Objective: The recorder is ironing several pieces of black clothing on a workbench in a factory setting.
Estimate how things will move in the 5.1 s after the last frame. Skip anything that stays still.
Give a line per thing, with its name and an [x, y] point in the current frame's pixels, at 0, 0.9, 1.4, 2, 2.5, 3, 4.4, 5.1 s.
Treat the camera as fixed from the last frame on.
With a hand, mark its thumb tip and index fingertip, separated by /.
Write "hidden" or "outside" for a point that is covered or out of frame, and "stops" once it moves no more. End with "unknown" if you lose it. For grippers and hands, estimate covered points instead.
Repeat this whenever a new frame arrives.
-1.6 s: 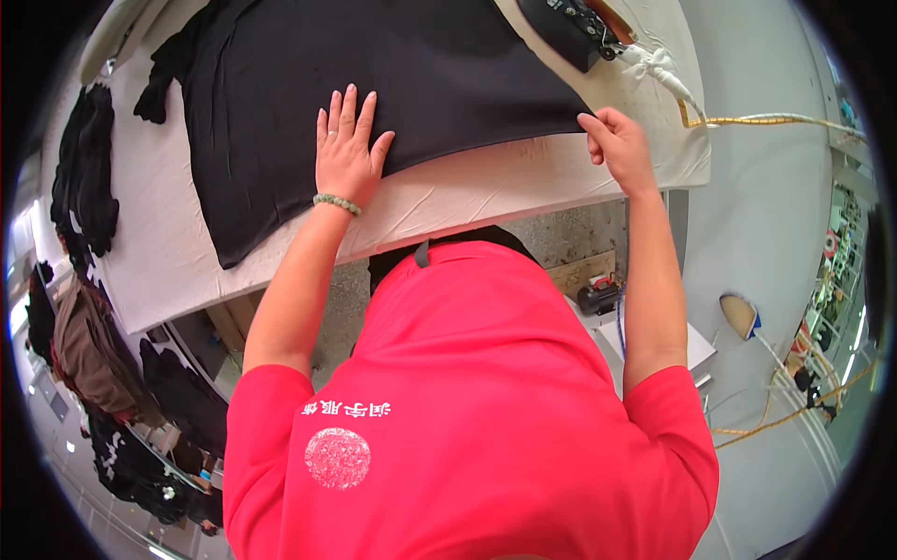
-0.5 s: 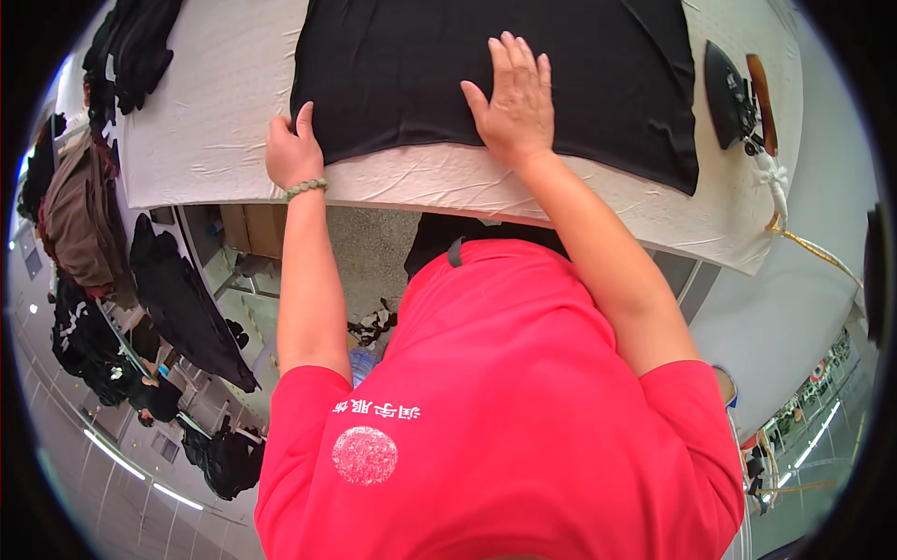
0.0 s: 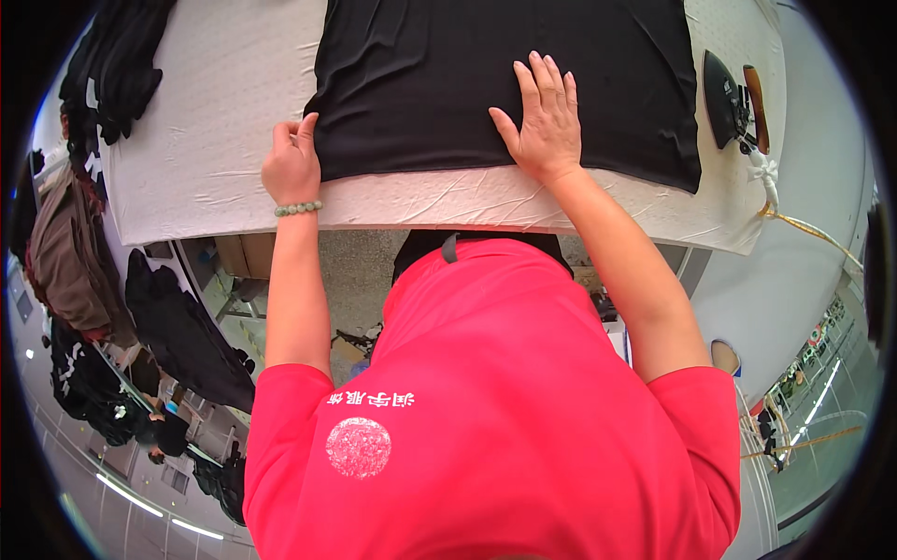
black long-sleeved blouse: [498, 49] [507, 40] [505, 23] [501, 14] [498, 31] [499, 33] [512, 41] [504, 48]
steam iron with wooden handle: [732, 102] [732, 102] [732, 102] [732, 102] [732, 102] [732, 102] outside outside
left hand: [316, 120]/[301, 129] [363, 83]/[369, 59] [503, 136]/[516, 114] [503, 14]/outside outside outside outside outside
right hand: [497, 109]/[521, 64] [461, 124]/[453, 88] [569, 131]/[582, 99] [574, 32]/outside outside outside outside outside

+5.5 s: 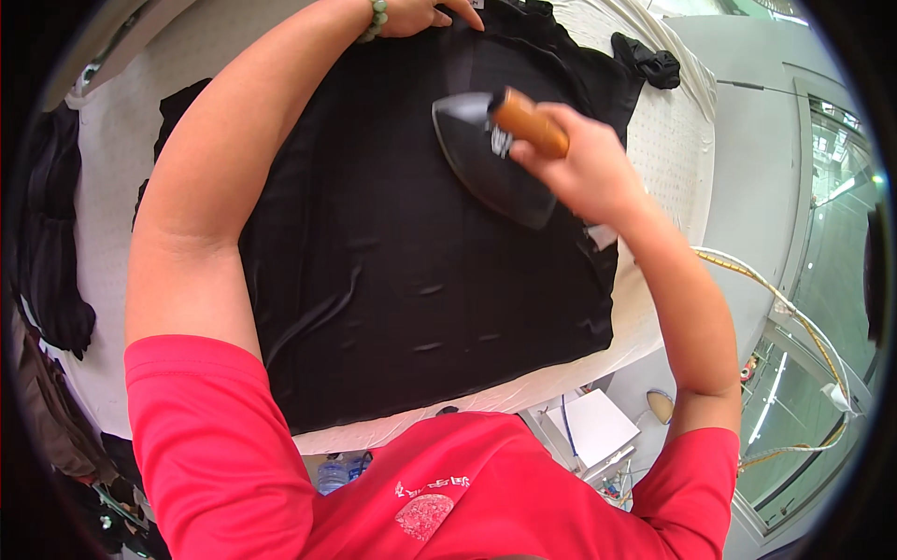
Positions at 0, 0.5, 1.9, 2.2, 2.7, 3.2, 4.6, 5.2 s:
black long-sleeved blouse: [421, 217] [428, 248] [428, 248] [428, 248] [432, 236] [436, 255] [422, 271] [422, 271]
steam iron with wooden handle: [505, 151] [484, 205] [482, 385] [557, 389] [601, 368] [531, 371] [374, 422] [395, 416]
left hand: [446, 26]/[473, 27] [432, 62]/[448, 30] [385, 415]/[381, 402] [442, 411]/[437, 395] [468, 362]/[465, 365] [463, 370]/[467, 373] [278, 412]/[264, 407] [283, 412]/[259, 405]
right hand: [519, 148]/[536, 118] [492, 211]/[511, 183] [497, 410]/[501, 388] [557, 405]/[573, 376] [608, 366]/[618, 350] [539, 379]/[551, 355] [372, 458]/[390, 412] [388, 448]/[410, 420]

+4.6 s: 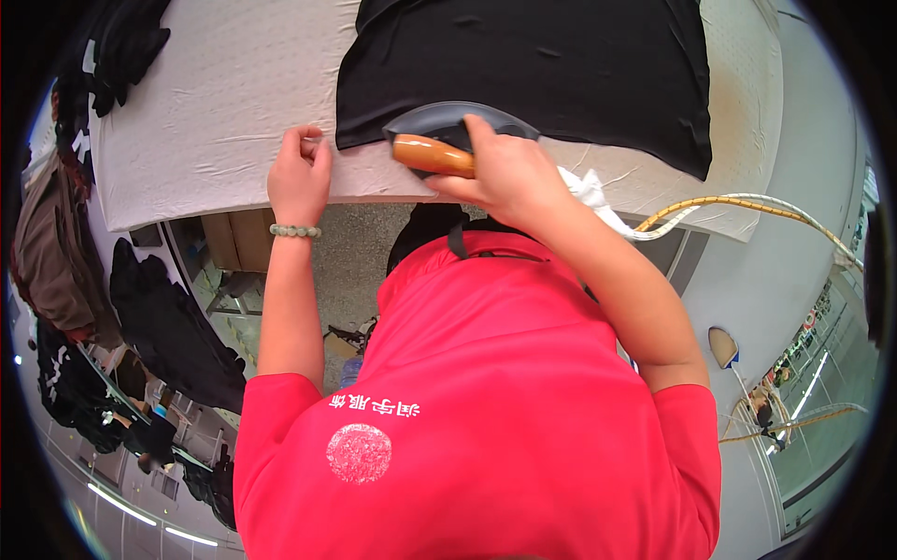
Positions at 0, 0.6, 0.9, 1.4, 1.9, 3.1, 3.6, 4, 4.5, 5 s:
steam iron with wooden handle: [455, 140] [481, 140] [589, 169] [483, 131] [432, 141] [532, 132] [645, 148] [655, 67] [650, 60] outside
left hand: [331, 143]/[315, 139] [337, 145]/[310, 134] [335, 146]/[310, 134] [338, 149]/[311, 136] [337, 148]/[315, 135] [327, 149]/[309, 137] [565, 104]/[567, 62] [557, 130]/[541, 79] outside outside
right hand: [441, 182]/[478, 128] [464, 184]/[500, 150] [590, 183]/[622, 161] [467, 178]/[507, 133] [433, 184]/[472, 153] [540, 165]/[556, 138] [641, 152]/[655, 138] [641, 70]/[653, 57] [635, 90]/[644, 73] outside

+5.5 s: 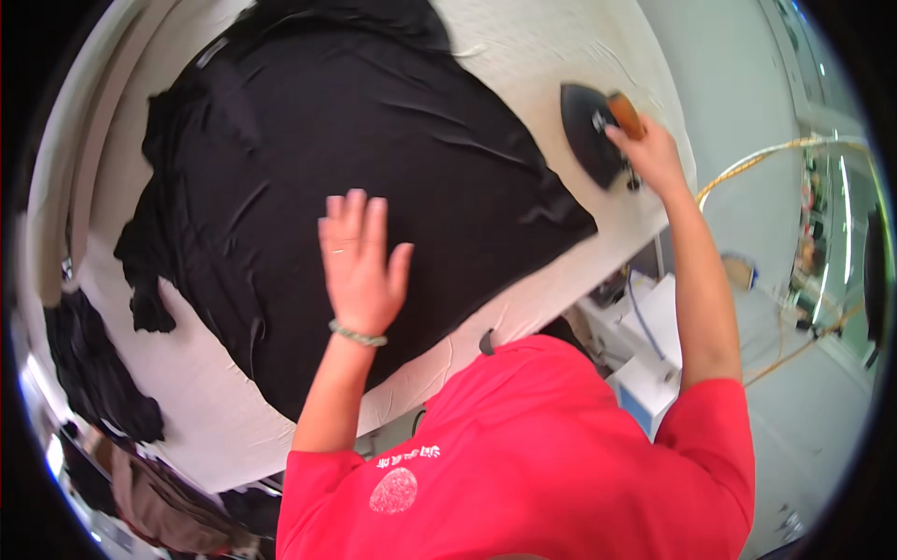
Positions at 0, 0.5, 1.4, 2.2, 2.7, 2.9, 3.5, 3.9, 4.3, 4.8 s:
black long-sleeved blouse: [343, 189] [357, 202] [331, 208] [355, 194] [367, 182] [370, 179] [367, 198] [371, 204] [380, 209] [383, 184]
steam iron with wooden handle: [600, 133] [616, 145] stops
left hand: [399, 247]/[378, 205] [470, 55]/[484, 50] [398, 66]/[411, 59] [432, 39]/[430, 33] [522, 217]/[538, 193] [526, 202]/[540, 179] [555, 215]/[546, 172] [539, 226]/[533, 194] [533, 199]/[537, 186] [527, 191]/[534, 185]
right hand: [609, 126]/[622, 122] [593, 231]/[601, 222] [568, 256]/[574, 255] [573, 240]/[577, 243] [573, 240]/[577, 244] [578, 246]/[584, 247] [566, 245]/[569, 231] [561, 240]/[560, 244] [562, 246]/[562, 248] [560, 242]/[563, 240]

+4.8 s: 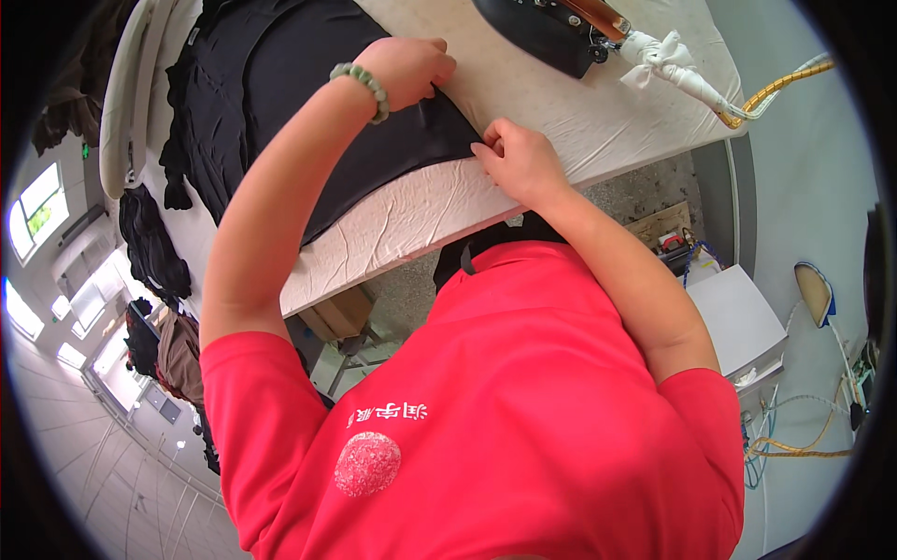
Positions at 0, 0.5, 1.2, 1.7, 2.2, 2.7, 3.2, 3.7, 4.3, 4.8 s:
black long-sleeved blouse: [287, 98] [289, 95] [293, 137] [293, 137] [302, 105] [304, 88] [319, 90] [288, 118] [288, 118] [277, 132]
steam iron with wooden handle: [549, 28] [549, 28] [525, 44] [508, 100] [502, 100] [451, 51] outside outside outside [584, 17]
left hand: [423, 86]/[432, 78] [433, 87]/[436, 74] [494, 140]/[437, 66] [494, 144]/[440, 65] outside outside outside [351, 174]/[327, 139] [374, 191]/[363, 158] [369, 159]/[354, 139]
right hand: [479, 146]/[491, 145] [481, 145]/[494, 145] [536, 34]/[547, 2] [514, 108]/[517, 67] [510, 114]/[518, 66] [442, 61]/[481, 24] outside outside outside outside/[610, 8]

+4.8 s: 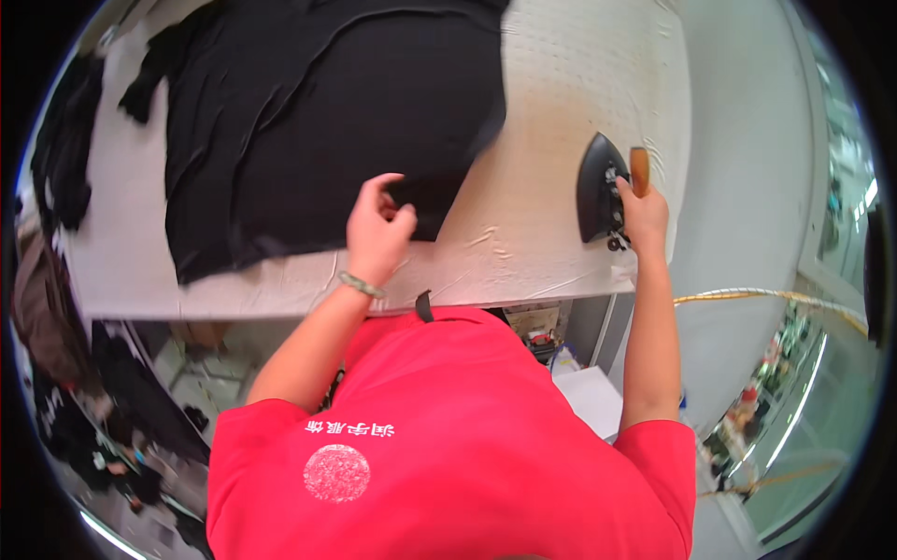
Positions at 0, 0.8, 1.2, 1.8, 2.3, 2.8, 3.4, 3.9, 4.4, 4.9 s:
black long-sleeved blouse: [329, 119] [298, 141] [304, 129] [287, 128] [261, 130] [287, 122] [276, 150] [271, 143] [278, 155] [273, 153]
steam iron with wooden handle: [610, 189] [470, 107] [574, 132] [506, 141] stops
left hand: [412, 210]/[404, 181] [325, 278]/[313, 264] [212, 282]/[199, 276] [194, 276]/[193, 274] [210, 286]/[215, 272] [200, 38]/[217, 44] [185, 69]/[191, 79] [182, 70]/[189, 73] [192, 88]/[186, 93] [189, 87]/[193, 81]
right hand: [620, 181]/[629, 193] [484, 81]/[503, 73] [589, 109]/[609, 90] [531, 211]/[542, 203] [223, 289]/[220, 290] [263, 278]/[260, 274] [285, 287]/[288, 289] [276, 278]/[276, 281] [277, 290]/[280, 294] [284, 291]/[285, 295]

